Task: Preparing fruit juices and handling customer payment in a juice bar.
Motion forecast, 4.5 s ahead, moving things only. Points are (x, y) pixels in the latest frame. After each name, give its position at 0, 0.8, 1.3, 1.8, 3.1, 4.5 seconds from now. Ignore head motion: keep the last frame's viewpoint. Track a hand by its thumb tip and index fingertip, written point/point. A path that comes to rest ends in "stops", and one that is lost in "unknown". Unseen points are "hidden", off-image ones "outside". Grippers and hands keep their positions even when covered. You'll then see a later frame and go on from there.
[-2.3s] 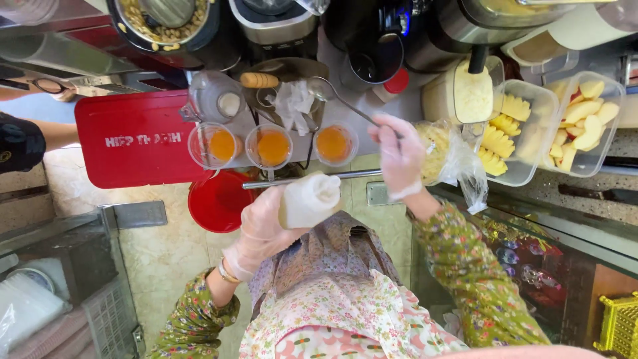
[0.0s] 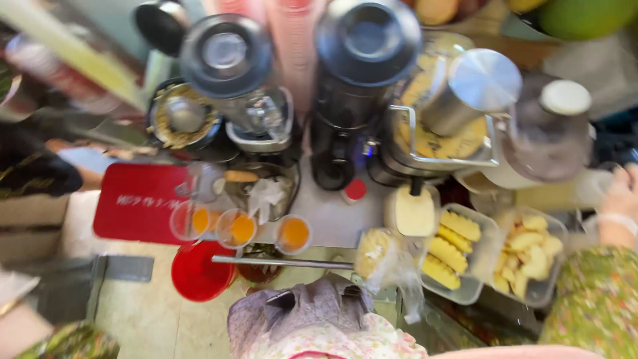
green banknote: hidden hidden (197, 290) (245, 311) (251, 231) (218, 224)
wad of banknotes: hidden hidden hidden hidden (254, 264) (234, 259)

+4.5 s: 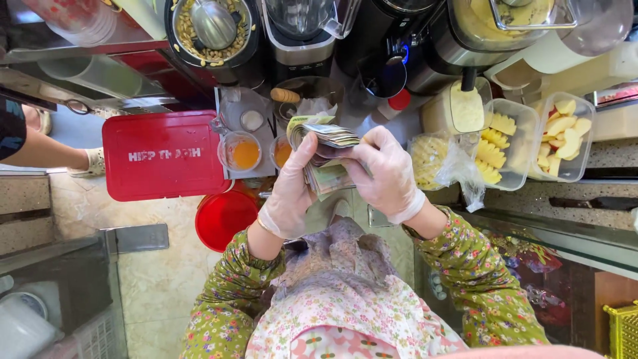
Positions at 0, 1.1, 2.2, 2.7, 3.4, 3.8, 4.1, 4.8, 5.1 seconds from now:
green banknote: (299, 128) (250, 112) (214, 109) (151, 161) (49, 243) (35, 227) (100, 183) hidden hidden
wad of banknotes: (327, 158) (285, 147) (265, 135) (194, 178) (108, 243) (96, 232) (142, 209) (313, 243) (334, 250)
pink and yellow banknotes: hidden hidden (263, 98) (110, 78) outside hidden hidden hidden hidden
left hand: (304, 133)/(326, 124) (251, 115)/(284, 96) (224, 105)/(261, 91) (107, 166)/(159, 130) (76, 250)/(74, 204) (56, 234)/(58, 191) (113, 200)/(128, 156) (313, 248)/(326, 199) (338, 252)/(332, 200)
right hand: (348, 158)/(350, 152) (302, 152)/(296, 130) (283, 121)/(287, 109) (127, 41)/(126, 32) outside outside (115, 185)/(75, 170) (376, 227)/(381, 219) (349, 259)/(335, 215)

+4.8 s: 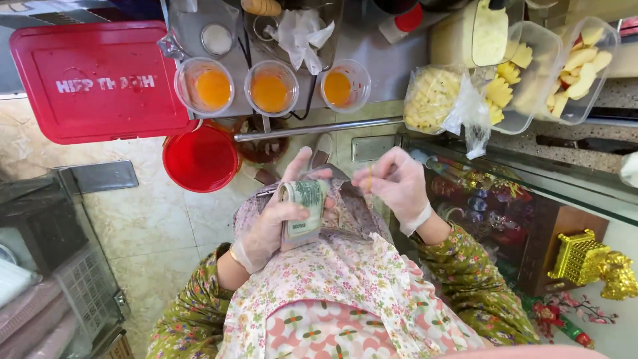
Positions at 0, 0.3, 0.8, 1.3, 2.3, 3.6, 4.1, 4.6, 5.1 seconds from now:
wad of banknotes: (303, 209) (325, 210) (367, 200) (371, 220) hidden hidden hidden hidden hidden
clear plastic cup of orange juice: (271, 90) (271, 90) (271, 90) (281, 90) (301, 91) stops
white plastic ice scoop: hidden hidden hidden hidden hidden (167, 75) (174, 92) (121, 101) (107, 103)
left hand: (303, 217)/(316, 155) (329, 214)/(321, 151) (280, 114)/(269, 105) (289, 113)/(268, 90) (137, 146)/(117, 146) (69, 121)/(33, 98) (75, 133)/(43, 107) (81, 133)/(47, 107) (182, 135)/(125, 70)
right hand: (371, 183)/(378, 175) (340, 220)/(326, 172) (364, 210)/(357, 192) (370, 233)/(354, 213) (306, 184)/(303, 177) (153, 81)/(160, 72) (173, 93)/(175, 89) (124, 88)/(123, 87) (129, 89)/(120, 89)

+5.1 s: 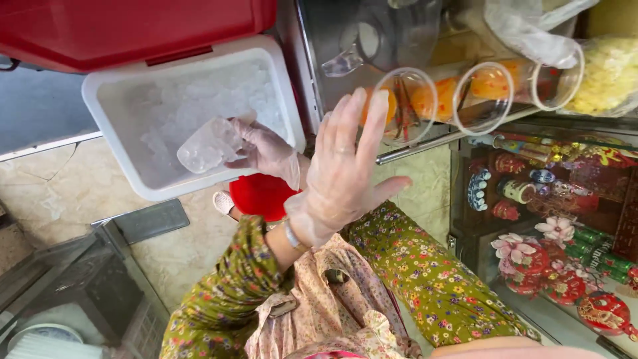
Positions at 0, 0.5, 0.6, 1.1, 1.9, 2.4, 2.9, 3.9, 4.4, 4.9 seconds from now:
clear plastic cup of orange juice: (395, 107) (370, 116) (296, 134) (177, 134) (144, 163) (133, 160) (129, 164) (136, 152) (217, 139) (359, 128)
white plastic ice scoop: (214, 144) (246, 130) (233, 126) (205, 115) (253, 109) (242, 111) (215, 91) (211, 105) (260, 110) (467, 162)
left hand: (407, 175)/(392, 103) (379, 136)/(334, 58) (321, 153)/(226, 91) (195, 143)/(127, 109) (163, 169)/(69, 148) (157, 169)/(58, 154) (153, 173)/(51, 157) (159, 158)/(62, 138) (245, 159)/(168, 112) (387, 163)/(369, 77)
right hand: (239, 122)/(223, 122) (266, 113)/(253, 117) (268, 104)/(256, 106) (232, 100)/(223, 92) (249, 105)/(252, 100) (248, 108)/(247, 101) (216, 91)/(212, 82) (219, 85)/(211, 83) (288, 95)/(279, 77) (527, 172)/(501, 138)

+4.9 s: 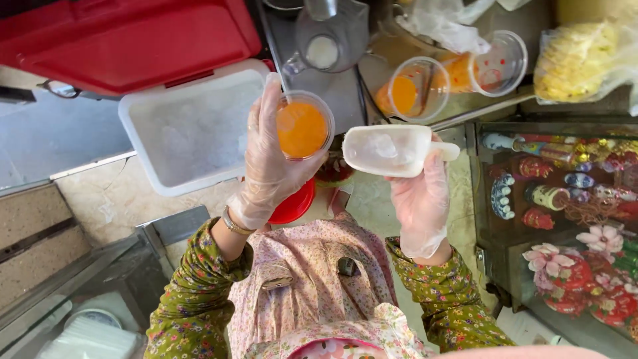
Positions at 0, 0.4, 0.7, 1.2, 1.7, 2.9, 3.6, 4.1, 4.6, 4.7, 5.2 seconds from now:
clear plastic cup of orange juice: (301, 127) (332, 105) (331, 112) stops
clear plastic cup of orange juice: (415, 91) (415, 91) (415, 91) (419, 115) (167, 197) (202, 160) (189, 179) (184, 176) (187, 172) (195, 168) (188, 178)
white plastic ice scoop: (395, 151) (416, 165) (353, 183) (274, 205) (236, 102) (207, 122) (243, 112) (235, 106) (197, 131) (188, 144) (253, 100)
left hand: (322, 153)/(276, 83) (359, 121)/(322, 67) (435, 125)/(423, 56) (406, 130)/(374, 53) (172, 195)/(103, 174) (202, 167)/(149, 141) (192, 181)/(132, 161) (191, 179)/(128, 159) (188, 173)/(126, 152) (195, 174)/(137, 149) (189, 181)/(127, 159)
right hand: (439, 155)/(427, 129) (452, 169)/(445, 154) (404, 181)/(394, 171) (317, 167)/(313, 161) (237, 97)/(243, 91) (209, 133)/(212, 119) (247, 106)/(248, 101) (238, 100)/(236, 98) (207, 117)/(202, 112) (200, 139)/(198, 128) (252, 98)/(255, 92)

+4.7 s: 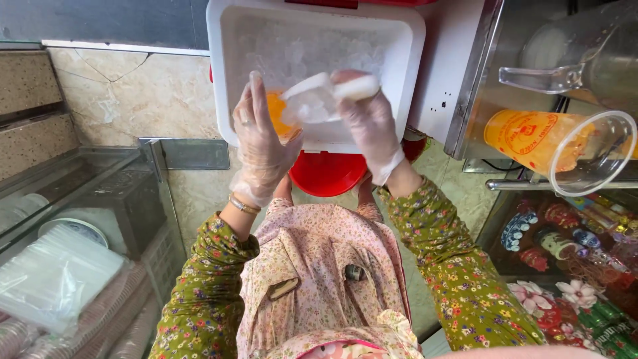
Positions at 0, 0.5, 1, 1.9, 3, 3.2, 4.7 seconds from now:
clear plastic cup of orange juice: (279, 115) (267, 121) (267, 118) (326, 157) outside outside outside
clear plastic cup of orange juice: outside outside outside outside outside outside (300, 186)
white plastic ice scoop: (323, 98) (363, 46) (340, 65) (392, 154) outside outside (388, 148)
left hand: (296, 130)/(252, 78) (286, 138)/(236, 90) (288, 133)/(238, 87) (335, 164)/(298, 111) outside outside (332, 213)/(297, 177)
right hand: (350, 100)/(340, 78) (364, 44)/(369, 37) (351, 54)/(349, 49) (402, 182)/(403, 145) outside outside (376, 147)/(376, 131)

